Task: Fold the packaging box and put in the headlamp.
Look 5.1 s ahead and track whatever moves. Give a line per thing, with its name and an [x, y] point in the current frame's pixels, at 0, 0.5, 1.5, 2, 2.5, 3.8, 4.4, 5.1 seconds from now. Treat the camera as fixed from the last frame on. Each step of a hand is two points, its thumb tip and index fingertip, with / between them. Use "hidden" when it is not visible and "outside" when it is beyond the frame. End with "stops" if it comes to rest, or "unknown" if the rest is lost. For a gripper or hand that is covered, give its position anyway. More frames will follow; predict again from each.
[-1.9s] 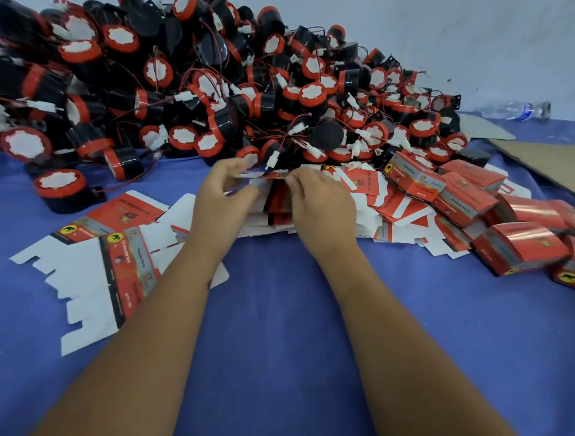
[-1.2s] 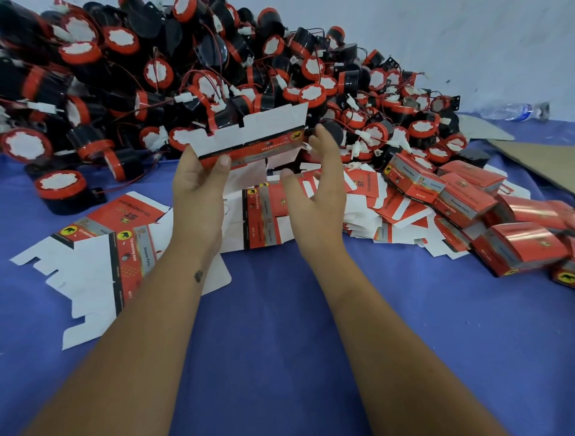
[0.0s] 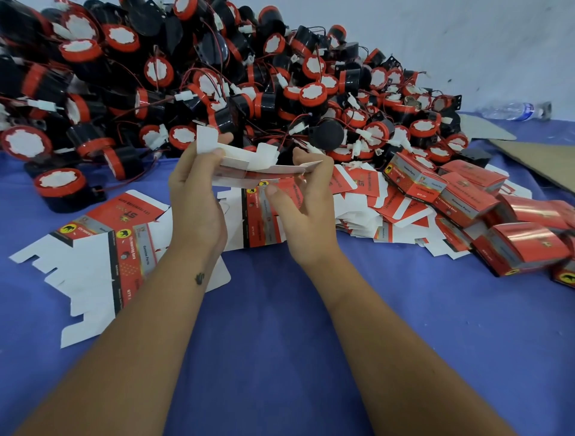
red and white packaging box: [256, 166] [267, 161] [282, 196] [272, 165] [278, 178] [270, 186] [269, 189] [259, 160]
left hand: [217, 155]/[227, 135] [246, 162]/[242, 131] [290, 223]/[277, 145] [275, 188]/[261, 163] [242, 144]/[274, 148] [249, 171]/[265, 154] [260, 186]/[263, 151] [263, 177]/[241, 144]
right hand: [269, 185]/[292, 161] [274, 183]/[298, 145] [301, 192]/[283, 168] [283, 173]/[296, 138] [285, 174]/[288, 158] [290, 174]/[276, 157] [278, 185]/[279, 163] [282, 186]/[280, 201]

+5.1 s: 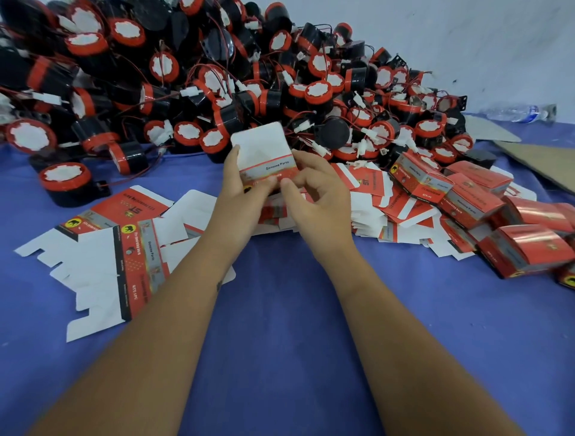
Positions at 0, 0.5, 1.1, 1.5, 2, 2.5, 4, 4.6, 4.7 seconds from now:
red and white packaging box: [265, 157] [219, 146] [201, 141] [193, 138] [198, 130] [244, 148] [275, 188] [270, 188] [268, 190]
black and red headlamp: [333, 133] [333, 133] [317, 128] [326, 161] [326, 160] [335, 162] [279, 177] [276, 179] [275, 180]
left hand: [268, 175]/[247, 141] [249, 167]/[203, 157] [230, 148]/[201, 157] [212, 145]/[197, 157] [205, 142]/[203, 142] [249, 153]/[234, 155] [283, 204]/[259, 164] stops
right hand: [288, 184]/[285, 199] [314, 162]/[308, 153] [323, 140]/[312, 139] [401, 171]/[396, 168] [302, 181]/[310, 160] [335, 155]/[333, 151] [306, 165]/[299, 157] [300, 173]/[302, 175] [288, 168]/[300, 175]

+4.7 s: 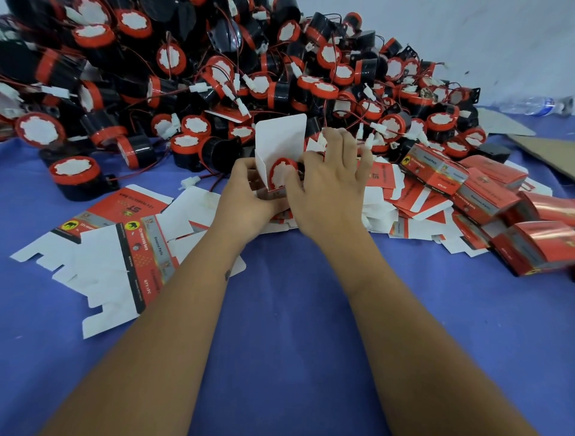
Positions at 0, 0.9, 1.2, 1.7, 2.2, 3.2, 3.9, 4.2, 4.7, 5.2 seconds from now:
red and white packaging box: [277, 184] [273, 178] [274, 179] [274, 185] [278, 187] [269, 192] [267, 194] [269, 193] [263, 194] [269, 190]
black and red headlamp: [285, 174] [278, 173] [269, 173] [263, 178] [267, 178] [257, 178] [259, 181] [267, 182] hidden hidden
left hand: [293, 195]/[267, 162] [291, 195]/[264, 163] [279, 187]/[257, 150] [273, 170]/[260, 160] [276, 172]/[269, 157] [269, 164]/[254, 161] [245, 153]/[265, 157] [247, 181]/[257, 154] [236, 177]/[247, 164] [250, 182]/[271, 166]
right hand: [298, 162]/[309, 169] [295, 166]/[304, 163] [295, 158]/[296, 139] [290, 180]/[292, 204] [279, 156]/[280, 155] [280, 179]/[272, 179] [278, 175]/[270, 169] [290, 172]/[283, 161] [299, 182]/[279, 176] [273, 191]/[275, 171]

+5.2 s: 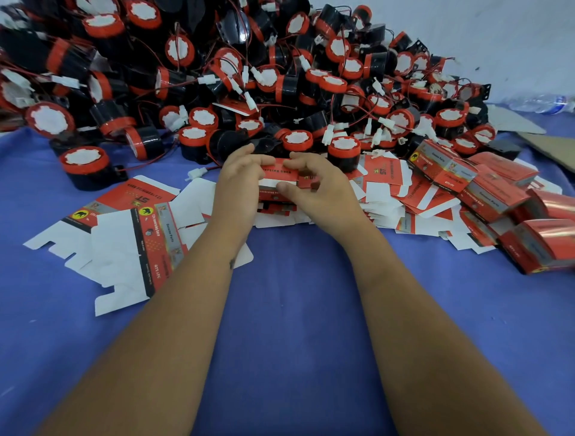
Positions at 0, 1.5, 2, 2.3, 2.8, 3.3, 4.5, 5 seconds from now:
red and white packaging box: [277, 183] [286, 178] [289, 174] [309, 158] [412, 157] stops
red and white packaging box: [280, 212] [280, 212] [280, 212] [280, 212] [312, 186] [291, 198] [269, 161] [258, 162]
left hand: [258, 175]/[279, 159] [283, 178]/[286, 160] [278, 177]/[282, 170] [283, 172]/[289, 152] [301, 199]/[300, 181] [310, 215]/[308, 200] [235, 141]/[239, 133] [221, 139]/[216, 113]
right hand: [280, 184]/[283, 164] [308, 178]/[299, 178] [298, 186]/[303, 183] [309, 172]/[334, 161] [400, 175]/[426, 163] [290, 181]/[282, 180] [324, 156]/[320, 145] [256, 199]/[265, 160]

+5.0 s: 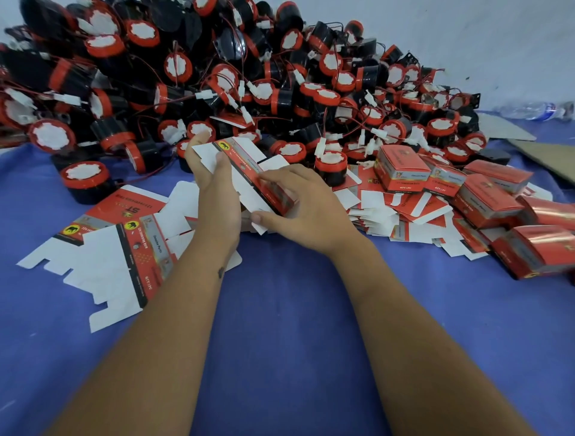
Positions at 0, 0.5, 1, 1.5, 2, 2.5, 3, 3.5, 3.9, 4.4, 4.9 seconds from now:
red and white packaging box: [252, 178] [262, 166] [313, 175] [279, 176] [286, 186] [287, 185] [285, 189] [286, 191] [286, 172] [293, 168] [242, 155]
left hand: [218, 153]/[213, 128] [238, 149]/[239, 129] [305, 185]/[297, 142] [262, 150]/[260, 135] [222, 143]/[262, 135] [264, 171]/[263, 139] [267, 171]/[269, 142] [273, 181]/[280, 153] [265, 159]/[261, 135] [272, 153]/[281, 154] [238, 151]/[238, 153]
right hand: [252, 210]/[261, 172] [277, 183]/[280, 181] [345, 165]/[340, 171] [296, 158]/[296, 151] [307, 171]/[297, 151] [317, 145]/[291, 146] [302, 177]/[290, 151] [298, 182]/[290, 160] [315, 143]/[297, 147] [331, 149]/[311, 128] [324, 175]/[325, 145]

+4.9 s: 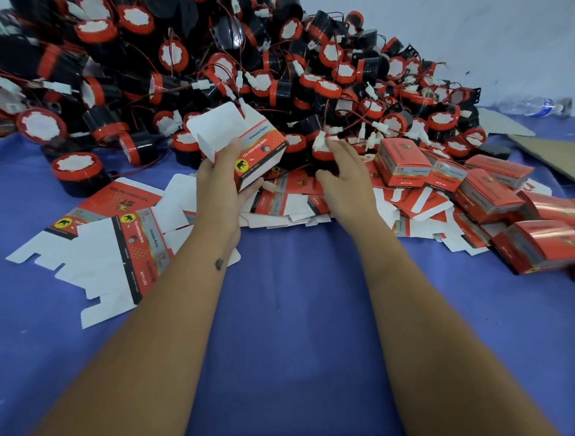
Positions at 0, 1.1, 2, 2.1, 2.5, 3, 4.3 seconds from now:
red and white packaging box: [241, 146] [242, 131] [278, 163] [276, 164] [283, 164] [291, 181] [285, 189]
black and red headlamp: [325, 155] [369, 149] [287, 166] [284, 167] [282, 162] [279, 178] [278, 183]
left hand: [237, 143]/[236, 145] [266, 151]/[225, 138] [298, 191]/[271, 154] [295, 189]/[268, 152] [290, 174]/[269, 150] [276, 182]/[281, 162] [255, 157]/[291, 161]
right hand: [324, 169]/[326, 138] [363, 126]/[386, 123] [292, 165]/[291, 139] [292, 165]/[288, 145] [304, 155]/[314, 153] [339, 145]/[335, 110] [306, 182]/[291, 153]

